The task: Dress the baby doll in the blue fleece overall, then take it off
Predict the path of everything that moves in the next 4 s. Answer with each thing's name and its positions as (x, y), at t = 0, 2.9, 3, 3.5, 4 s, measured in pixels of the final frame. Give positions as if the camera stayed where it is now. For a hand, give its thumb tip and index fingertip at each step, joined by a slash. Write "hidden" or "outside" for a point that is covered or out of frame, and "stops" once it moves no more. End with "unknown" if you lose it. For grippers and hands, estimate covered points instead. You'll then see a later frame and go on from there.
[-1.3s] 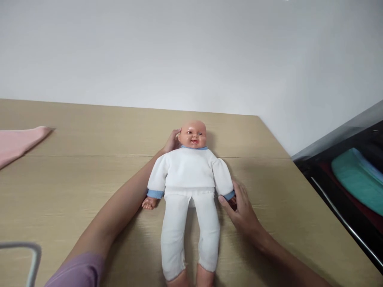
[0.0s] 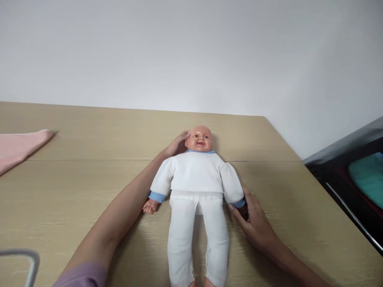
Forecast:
baby doll in white outfit: (197, 198) (204, 204) stops
left hand: (191, 134)/(197, 135) outside/(225, 284) outside unknown
right hand: (232, 204)/(234, 190) outside/(263, 283) outside/(264, 285) outside outside

